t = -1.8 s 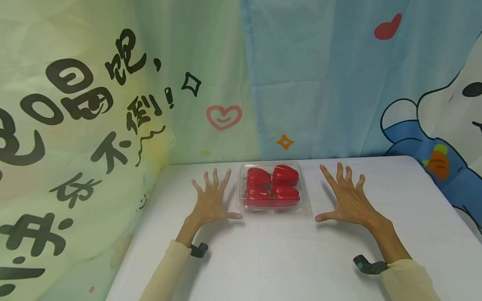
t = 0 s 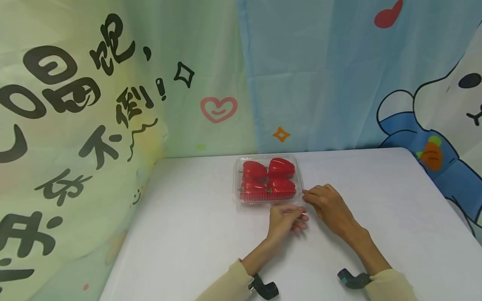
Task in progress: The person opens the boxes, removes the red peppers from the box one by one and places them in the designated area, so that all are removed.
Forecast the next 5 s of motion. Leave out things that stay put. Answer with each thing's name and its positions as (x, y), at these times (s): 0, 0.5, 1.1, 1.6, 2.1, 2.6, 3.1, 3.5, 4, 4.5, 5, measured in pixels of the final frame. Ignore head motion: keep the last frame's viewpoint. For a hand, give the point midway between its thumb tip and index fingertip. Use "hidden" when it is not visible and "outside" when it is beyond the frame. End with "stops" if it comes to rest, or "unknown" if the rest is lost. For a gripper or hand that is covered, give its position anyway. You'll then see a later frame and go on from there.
left hand: (309, 209) (311, 200) (310, 200) (310, 199) (310, 199) (309, 199) (307, 200) (309, 201) (281, 199) (235, 185) (240, 190)
right hand: (310, 198) (312, 195) (311, 194) (311, 195) (310, 195) (306, 191) (308, 181) (310, 164) (310, 159) stops

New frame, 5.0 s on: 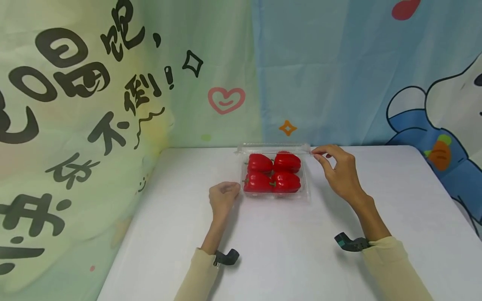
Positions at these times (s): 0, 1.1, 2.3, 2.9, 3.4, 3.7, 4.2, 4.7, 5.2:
clear plastic clamshell box: (274, 171) (271, 179) (273, 184) (275, 190) stops
red bell pepper: (286, 182) (284, 196) (287, 213) stops
left hand: (244, 183) (242, 200) (241, 210) (241, 213) (242, 214) (241, 211) (238, 186) (246, 180) (248, 181)
right hand: (318, 154) (315, 143) (311, 153) (310, 159) (310, 160) (309, 161) (311, 163) (318, 165) (315, 173)

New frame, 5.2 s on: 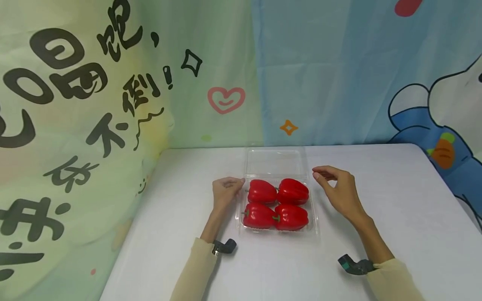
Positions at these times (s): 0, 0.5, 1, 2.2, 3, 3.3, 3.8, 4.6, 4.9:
red bell pepper: (291, 217) (291, 217) (291, 217) (291, 217) (291, 216) (292, 215) (294, 214) (298, 212) (299, 211)
right hand: (317, 172) (307, 195) (301, 208) (299, 214) (299, 213) (300, 210) (303, 209) (307, 206) (308, 204)

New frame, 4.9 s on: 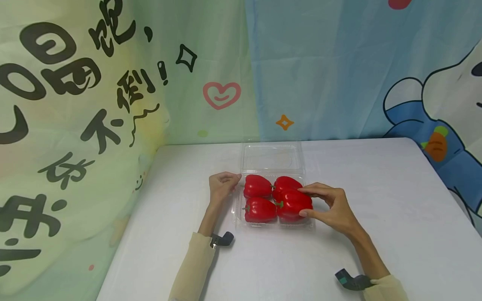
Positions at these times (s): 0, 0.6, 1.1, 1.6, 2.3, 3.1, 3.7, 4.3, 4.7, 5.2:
red bell pepper: (295, 205) (297, 200) (299, 198) (303, 194) (311, 191) (317, 185) (321, 183) (323, 182) stops
right hand: (304, 199) (308, 195) (309, 193) (314, 190) (321, 186) (327, 182) (332, 180) (335, 179) stops

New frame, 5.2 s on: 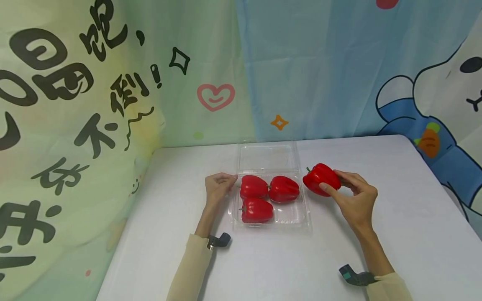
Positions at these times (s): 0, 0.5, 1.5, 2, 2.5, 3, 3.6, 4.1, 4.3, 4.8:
red bell pepper: (322, 180) (322, 180) (322, 178) (322, 175) (322, 174) (322, 172) (322, 170) stops
right hand: (332, 176) (333, 175) (333, 173) (334, 170) (334, 168) (333, 166) (333, 165) (332, 163) stops

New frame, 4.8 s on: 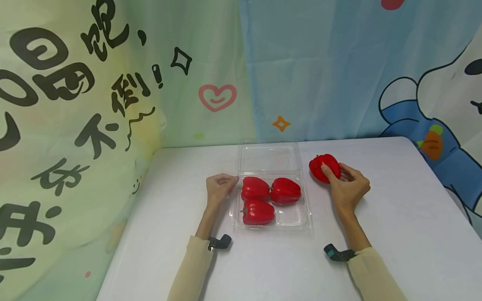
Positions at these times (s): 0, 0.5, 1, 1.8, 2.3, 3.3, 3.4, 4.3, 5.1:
red bell pepper: (325, 168) (324, 166) (323, 166) (324, 161) (324, 158) (328, 159) (328, 159) (333, 159) (333, 159)
right hand: (337, 162) (337, 161) (337, 160) (339, 157) (341, 155) (343, 158) (344, 158) (349, 161) (328, 161)

